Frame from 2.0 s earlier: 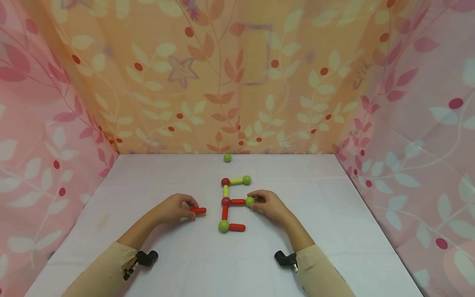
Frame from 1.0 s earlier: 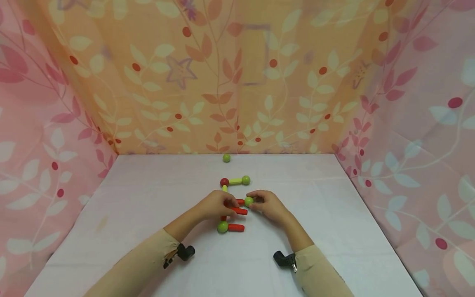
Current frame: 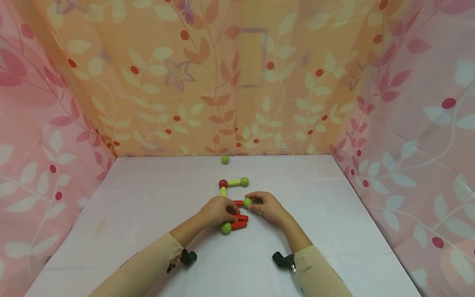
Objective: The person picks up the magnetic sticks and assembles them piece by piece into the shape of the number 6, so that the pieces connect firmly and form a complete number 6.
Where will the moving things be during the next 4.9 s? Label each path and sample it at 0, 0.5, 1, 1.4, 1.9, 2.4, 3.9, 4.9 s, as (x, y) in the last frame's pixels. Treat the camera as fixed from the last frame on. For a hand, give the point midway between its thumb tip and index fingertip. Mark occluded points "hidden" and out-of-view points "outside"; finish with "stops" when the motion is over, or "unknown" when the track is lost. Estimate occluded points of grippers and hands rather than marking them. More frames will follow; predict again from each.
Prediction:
red magnetic stick: (241, 218) (240, 218) (240, 218) (240, 218) (240, 218) (239, 217) (243, 214) (251, 212)
left hand: (237, 219) (236, 213) (236, 205) stops
right hand: (245, 203) (245, 203) (245, 203) (246, 201) (240, 203) (238, 216) (240, 215) (250, 214)

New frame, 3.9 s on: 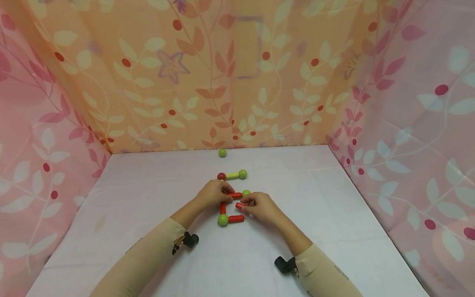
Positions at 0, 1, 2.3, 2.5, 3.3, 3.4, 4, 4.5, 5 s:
left hand: (233, 198) (232, 198) (232, 198) (233, 198) (233, 203) (234, 208) (235, 222) stops
right hand: (239, 208) (249, 207) (249, 205) (249, 205) (247, 205) (247, 205) (248, 205) (247, 206) (253, 196)

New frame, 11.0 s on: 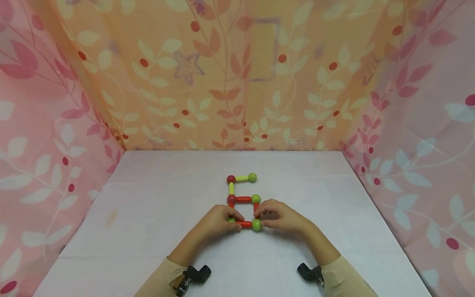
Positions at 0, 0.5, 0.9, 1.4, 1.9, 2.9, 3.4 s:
right hand: (257, 222) (257, 212) stops

